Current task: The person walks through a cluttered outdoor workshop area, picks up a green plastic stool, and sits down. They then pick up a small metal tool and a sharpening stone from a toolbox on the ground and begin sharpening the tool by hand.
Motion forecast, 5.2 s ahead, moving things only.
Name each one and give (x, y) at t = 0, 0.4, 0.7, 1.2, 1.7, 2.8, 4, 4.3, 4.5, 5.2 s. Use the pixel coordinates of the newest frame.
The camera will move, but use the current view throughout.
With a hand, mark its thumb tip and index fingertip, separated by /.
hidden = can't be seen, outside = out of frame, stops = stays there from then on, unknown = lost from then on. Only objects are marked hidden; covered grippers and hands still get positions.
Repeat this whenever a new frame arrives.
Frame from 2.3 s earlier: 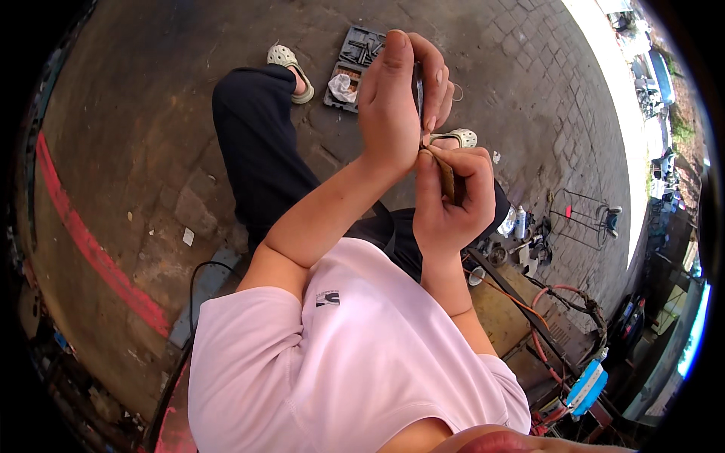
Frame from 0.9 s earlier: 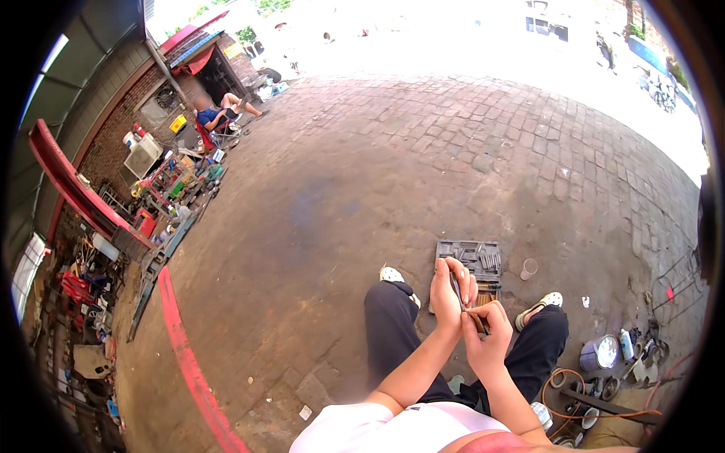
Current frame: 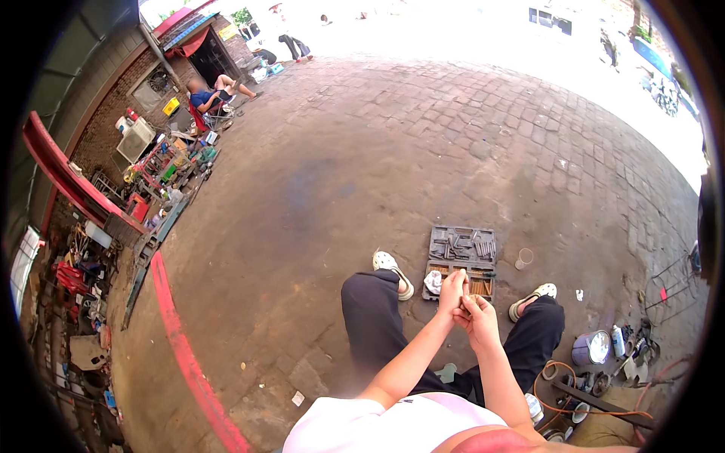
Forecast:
slim dark metal tool: (463, 291) (455, 274) (455, 275) (452, 281) (451, 275) (462, 276) (472, 288) (469, 285) (463, 286) (435, 287)
flat brown sharpening stone: (471, 305) (494, 295) (487, 304) (476, 308) (481, 308) (491, 298) (501, 295) (500, 291) (499, 293) (474, 320)
left hand: (462, 269)/(466, 280) (450, 252)/(462, 264) (441, 242)/(462, 260) (430, 248)/(457, 264) (428, 250)/(456, 263) (464, 255)/(463, 269) (491, 279)/(488, 284) (486, 274)/(488, 282) (458, 258)/(478, 270) (409, 252)/(443, 262)
right hand: (466, 298)/(464, 301) (486, 288)/(484, 291) (486, 296)/(481, 298) (476, 300)/(470, 302) (471, 301)/(471, 304) (482, 287)/(483, 289) (493, 289)/(496, 283) (492, 289)/(497, 280) (492, 292)/(496, 282) (462, 316)/(467, 309)

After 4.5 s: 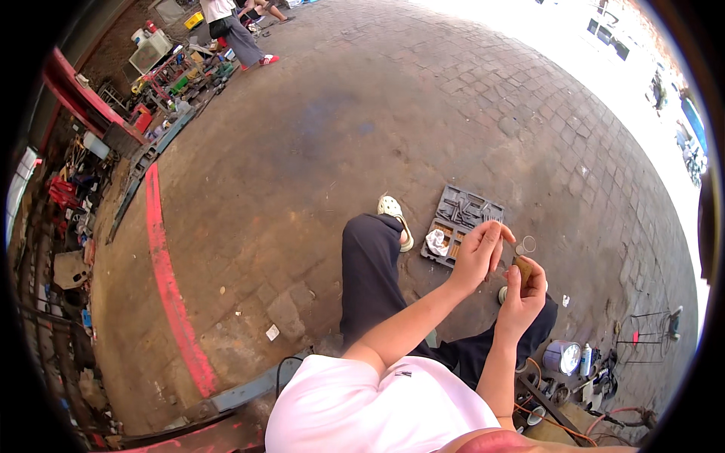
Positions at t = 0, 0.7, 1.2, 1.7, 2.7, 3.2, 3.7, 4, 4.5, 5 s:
slim dark metal tool: (490, 252) (469, 247) (465, 247) (465, 246) (469, 247) (467, 249) stops
flat brown sharpening stone: (522, 271) (496, 292) (489, 286) (496, 291) (487, 296) (492, 295) (489, 297) (489, 295) (487, 299) (485, 301)
left hand: (494, 223)/(509, 241) (450, 201)/(485, 222) (446, 206)/(484, 231) (443, 201)/(479, 227) (450, 202)/(474, 239) (447, 200)/(472, 244) (449, 204)/(472, 252) stops
right hand: (516, 268)/(521, 259) (485, 284)/(491, 279) (478, 282)/(484, 276) (482, 285)/(490, 279) (479, 287)/(485, 280) (480, 290)/(489, 283) (478, 289)/(486, 283) (477, 288)/(486, 281) (476, 290)/(484, 284) (474, 292)/(482, 286)

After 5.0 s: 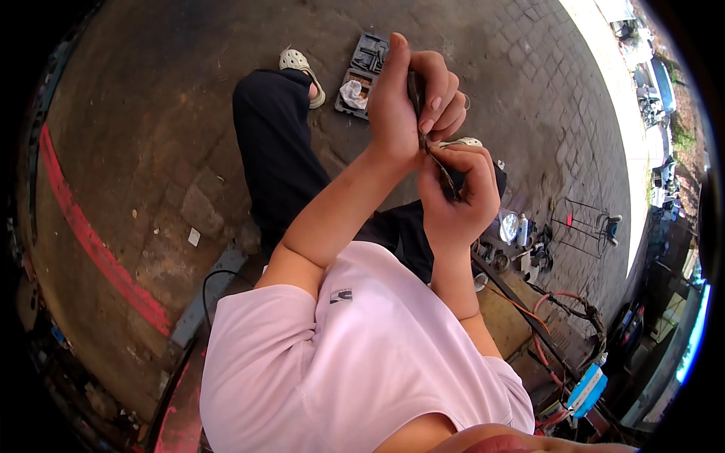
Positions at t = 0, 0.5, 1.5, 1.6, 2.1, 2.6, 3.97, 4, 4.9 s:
slim dark metal tool: (416, 104) (417, 99) (440, 99) (444, 105) (423, 105) (426, 107) (426, 103) (426, 104) (430, 108)
flat brown sharpening stone: (445, 176) (444, 167) (481, 141) (480, 139) (455, 162) (455, 168) (439, 172) (439, 169) (446, 175)
left hand: (388, 32)/(423, 105) (390, 28)/(424, 101) (433, 44)/(450, 77) (432, 44)/(453, 74) (397, 41)/(431, 81) (401, 49)/(434, 94) (398, 42)/(434, 88) (398, 41)/(435, 88) (407, 47)/(439, 96)
right hand: (426, 161)/(440, 154) (427, 151)/(440, 144) (476, 139)/(470, 131) (479, 138)/(471, 130) (436, 150)/(442, 144) (438, 154)/(444, 149) (417, 158)/(439, 147) (417, 157)/(439, 146) (426, 162)/(442, 152)

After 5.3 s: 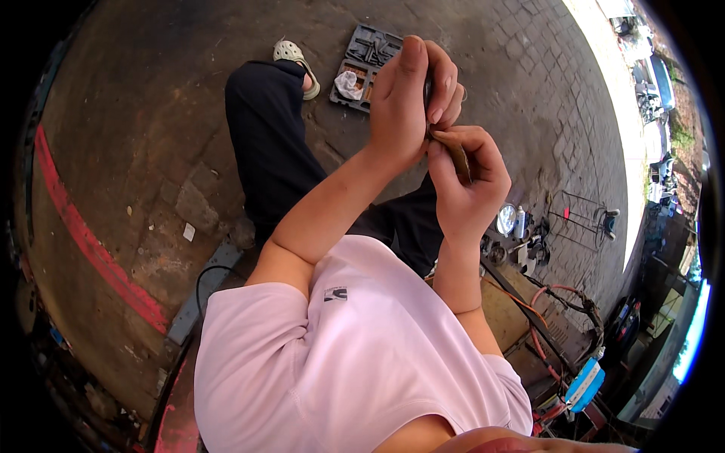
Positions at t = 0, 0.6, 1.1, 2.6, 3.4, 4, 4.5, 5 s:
slim dark metal tool: (428, 96) (426, 93) (423, 87) (412, 92) (416, 89) (419, 91) (447, 89) (441, 84)
flat brown sharpening stone: (457, 156) (451, 152) (450, 149) (439, 150) (441, 143) (483, 151) (521, 169) (455, 192)
left hand: (403, 36)/(441, 89) (402, 36)/(439, 87) (401, 31)/(435, 80) (394, 39)/(425, 84) (398, 41)/(428, 84) (411, 41)/(433, 65) (420, 15)/(460, 68) (402, 12)/(450, 67)
right hand: (431, 151)/(440, 141) (429, 143)/(439, 137) (426, 138)/(438, 133) (418, 139)/(428, 134) (420, 136)/(427, 135) (480, 147)/(474, 146) (495, 156)/(501, 146) (434, 175)/(447, 166)

